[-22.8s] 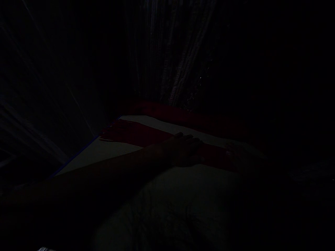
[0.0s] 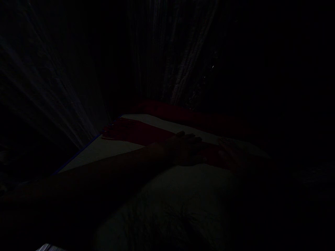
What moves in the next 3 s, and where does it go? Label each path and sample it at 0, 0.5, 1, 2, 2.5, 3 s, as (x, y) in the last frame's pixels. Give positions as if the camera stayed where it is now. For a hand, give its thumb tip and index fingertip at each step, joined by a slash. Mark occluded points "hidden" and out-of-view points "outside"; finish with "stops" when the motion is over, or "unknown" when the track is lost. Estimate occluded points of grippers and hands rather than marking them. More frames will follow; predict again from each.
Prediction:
right hand: (223, 159)/(219, 147) (224, 167)/(219, 152) unknown

